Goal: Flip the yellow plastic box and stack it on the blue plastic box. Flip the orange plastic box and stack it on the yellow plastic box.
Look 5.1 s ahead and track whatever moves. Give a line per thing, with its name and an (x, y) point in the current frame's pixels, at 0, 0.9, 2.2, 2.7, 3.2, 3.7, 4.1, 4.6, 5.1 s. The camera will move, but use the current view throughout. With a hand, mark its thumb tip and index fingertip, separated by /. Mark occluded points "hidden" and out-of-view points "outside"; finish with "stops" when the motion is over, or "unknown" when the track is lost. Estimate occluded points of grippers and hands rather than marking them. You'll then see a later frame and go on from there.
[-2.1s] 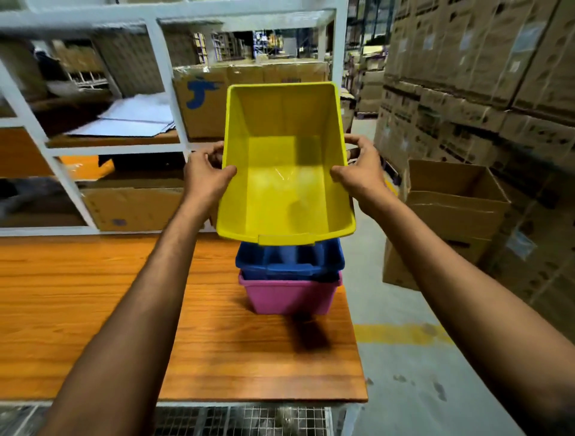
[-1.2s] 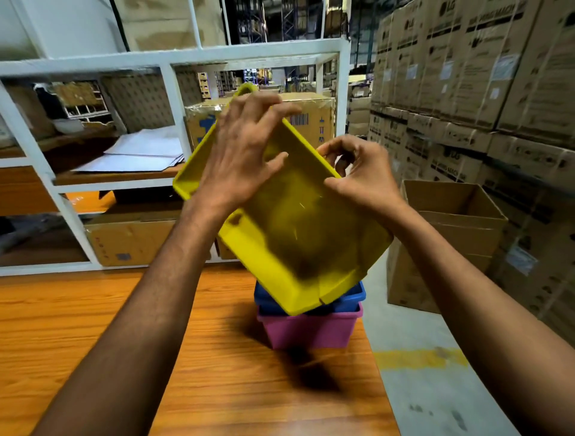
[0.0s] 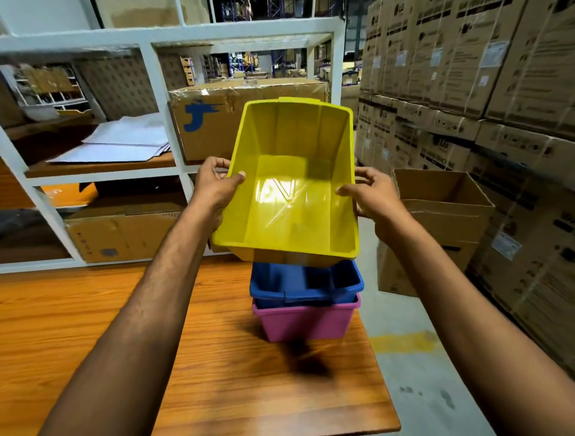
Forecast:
yellow plastic box: (289, 180) (301, 243) (303, 252) (255, 296) hidden hidden hidden hidden hidden
left hand: (244, 173)/(235, 167) (252, 227)/(256, 226) (235, 258)/(227, 245) outside outside outside outside outside outside
right hand: (341, 191)/(342, 177) (343, 228)/(340, 223) (329, 244)/(327, 226) outside/(103, 411) outside outside outside outside outside

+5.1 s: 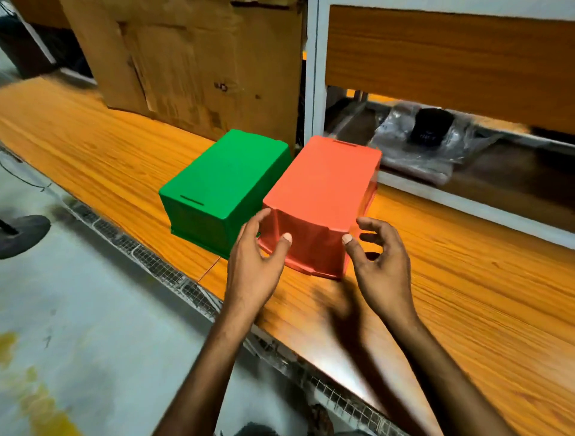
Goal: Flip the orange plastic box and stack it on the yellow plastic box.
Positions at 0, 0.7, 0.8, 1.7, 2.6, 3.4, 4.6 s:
orange plastic box: (322, 202) (330, 193) (340, 181) (363, 172) (395, 203) outside hidden
left hand: (287, 236)/(271, 207) (289, 166)/(282, 156) (293, 147)/(286, 134) (315, 126)/(307, 122) (330, 192)/(335, 177) outside unknown
right hand: (348, 237)/(358, 220) (351, 192)/(372, 176) (366, 176)/(386, 154) (426, 184)/(434, 160) (436, 210)/(465, 150) outside unknown

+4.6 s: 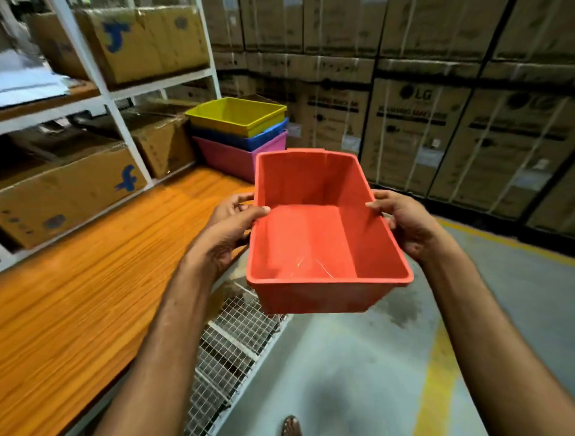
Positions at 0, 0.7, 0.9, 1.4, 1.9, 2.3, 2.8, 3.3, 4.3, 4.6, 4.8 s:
orange plastic box: (322, 229) (313, 101) (305, 81) (265, 37) (242, 54) (241, 71) (241, 53) (245, 47) (238, 33) (241, 35) (239, 42)
left hand: (268, 209)/(262, 194) (281, 118)/(270, 104) (277, 98)/(265, 90) (235, 44)/(225, 41) (214, 61)/(209, 58) (213, 73)/(209, 74) (212, 60)/(200, 59) (232, 17)/outside (202, 25)/(200, 19) (206, 41)/(204, 36) (203, 49)/(199, 46)
right hand: (367, 214)/(357, 202) (351, 114)/(353, 82) (339, 91)/(337, 69) (292, 54)/(283, 30) (264, 63)/(253, 45) (259, 70)/(248, 60) (261, 54)/(252, 45) (251, 32)/(239, 21) (257, 47)/(262, 39) (262, 60)/(261, 46) (265, 57)/(258, 41)

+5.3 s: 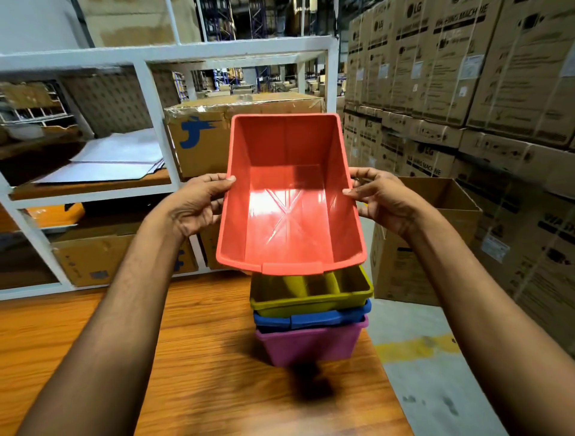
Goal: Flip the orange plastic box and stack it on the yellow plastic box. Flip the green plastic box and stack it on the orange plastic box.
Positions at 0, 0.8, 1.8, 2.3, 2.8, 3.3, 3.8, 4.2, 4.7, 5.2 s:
orange plastic box: (289, 193) (304, 226) (307, 243) stops
left hand: (237, 180)/(240, 178) (254, 204)/(256, 205) (235, 240)/(226, 229) outside/(123, 410) outside unknown
right hand: (345, 198)/(339, 176) (350, 208)/(352, 201) (345, 230)/(345, 211) (208, 431)/(202, 382) outside outside outside outside outside outside

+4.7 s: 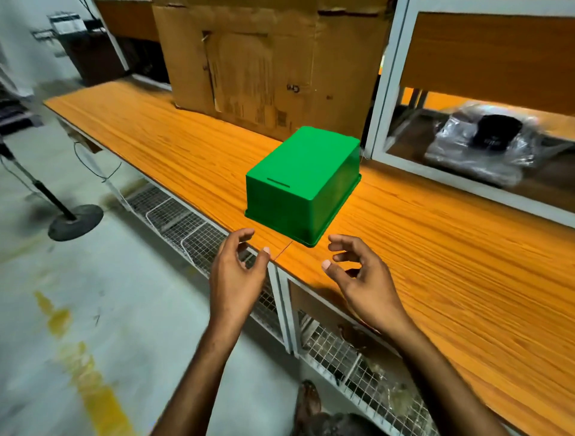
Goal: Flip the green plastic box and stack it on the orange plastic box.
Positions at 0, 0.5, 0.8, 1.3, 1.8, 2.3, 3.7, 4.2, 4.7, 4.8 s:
green plastic box: (304, 183) (304, 186) (310, 170) (329, 124) (338, 166) (353, 151) (387, 212) outside hidden hidden
left hand: (267, 250)/(255, 230) (261, 211)/(245, 189) (258, 182)/(252, 155) (256, 124)/(254, 97) (273, 109)/(275, 88) (288, 115)/(298, 88) (326, 148)/(340, 140) outside unknown
right hand: (326, 264)/(329, 238) (302, 232)/(317, 210) (304, 200)/(324, 172) (314, 146)/(343, 103) (372, 106)/(389, 91) (365, 173)/(374, 154) (403, 214)/(431, 187) unknown

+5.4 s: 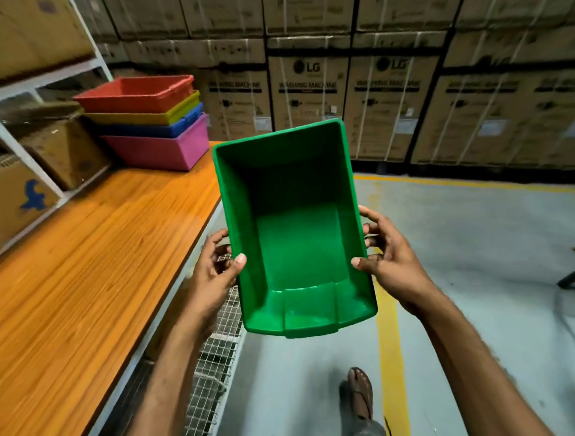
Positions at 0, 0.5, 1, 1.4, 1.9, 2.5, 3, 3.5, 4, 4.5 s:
green plastic box: (295, 229) (309, 129) (234, 42) outside (128, 12) outside (134, 14) outside outside (120, 9)
left hand: (244, 258)/(231, 228) (269, 126)/(264, 114) (201, 39)/(189, 24) outside (105, 20)/(86, 6) outside outside outside outside (90, 6)/(82, 6)
right hand: (358, 265)/(354, 211) (348, 127)/(335, 111) (273, 55)/(261, 32) (206, 24)/outside (166, 33)/(149, 9) (161, 14)/outside outside (172, 1)/outside (153, 8)/outside (152, 15)/(142, 9)

